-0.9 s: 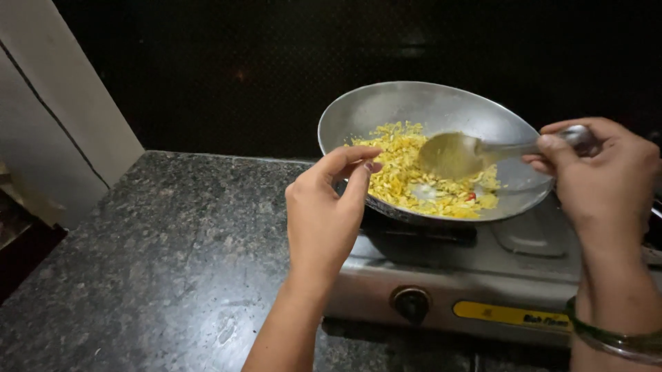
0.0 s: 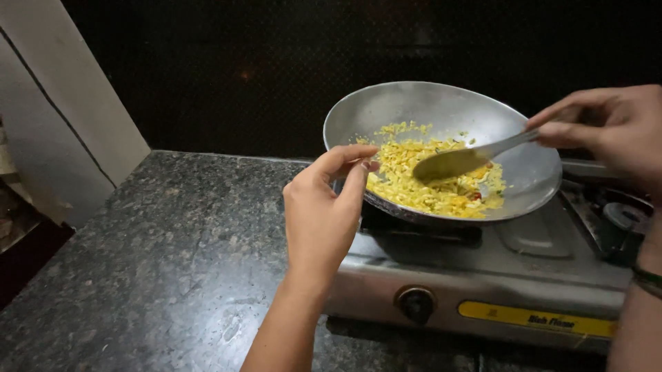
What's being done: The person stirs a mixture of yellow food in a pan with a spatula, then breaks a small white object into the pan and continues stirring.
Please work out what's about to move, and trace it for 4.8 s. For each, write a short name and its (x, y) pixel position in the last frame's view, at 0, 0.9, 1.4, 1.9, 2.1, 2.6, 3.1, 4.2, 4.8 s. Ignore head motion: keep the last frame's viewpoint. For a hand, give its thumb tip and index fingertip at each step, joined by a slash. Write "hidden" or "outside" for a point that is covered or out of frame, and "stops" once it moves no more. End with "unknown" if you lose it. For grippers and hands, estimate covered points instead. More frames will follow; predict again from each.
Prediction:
metal spatula: (484, 154) (469, 129) (476, 166) (524, 142) (494, 181) (466, 129) (497, 102) (455, 137) (503, 142)
right hand: (540, 123)/(536, 121) (519, 147)/(493, 124) (496, 172)/(489, 156) (544, 137)/(546, 122) (533, 174)/(531, 167) (496, 130)/(495, 144) (530, 111)/(530, 91) (483, 140)/(482, 153) (542, 148)/(527, 119)

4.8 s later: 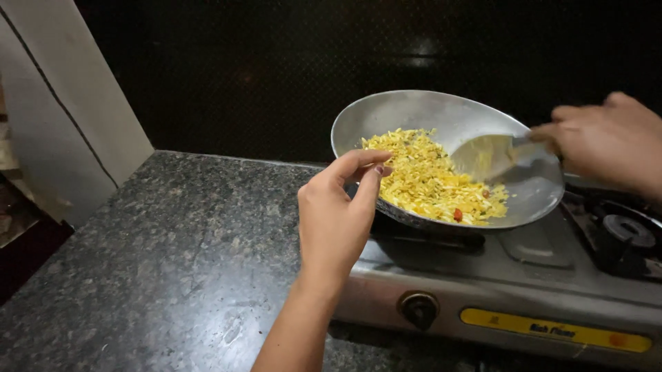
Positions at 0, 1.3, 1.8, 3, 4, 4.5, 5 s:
metal spatula: (512, 151) (474, 150) (457, 149) (474, 160) (466, 173) (439, 185) (439, 191)
right hand: (551, 158)/(536, 129) (509, 158)/(514, 149) (507, 149)/(501, 142) (518, 157)/(516, 152) (504, 181)/(504, 168) (465, 205)/(472, 189) (468, 201)/(469, 193)

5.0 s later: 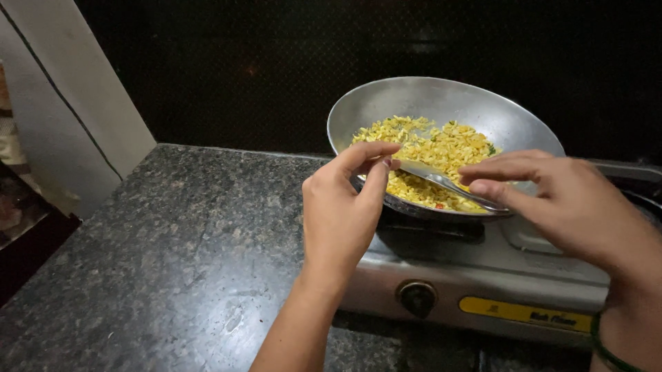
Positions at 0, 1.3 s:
left hand: (383, 160)/(394, 143) (432, 276)/(437, 265)
right hand: (473, 190)/(475, 182) (431, 299)/(432, 292)

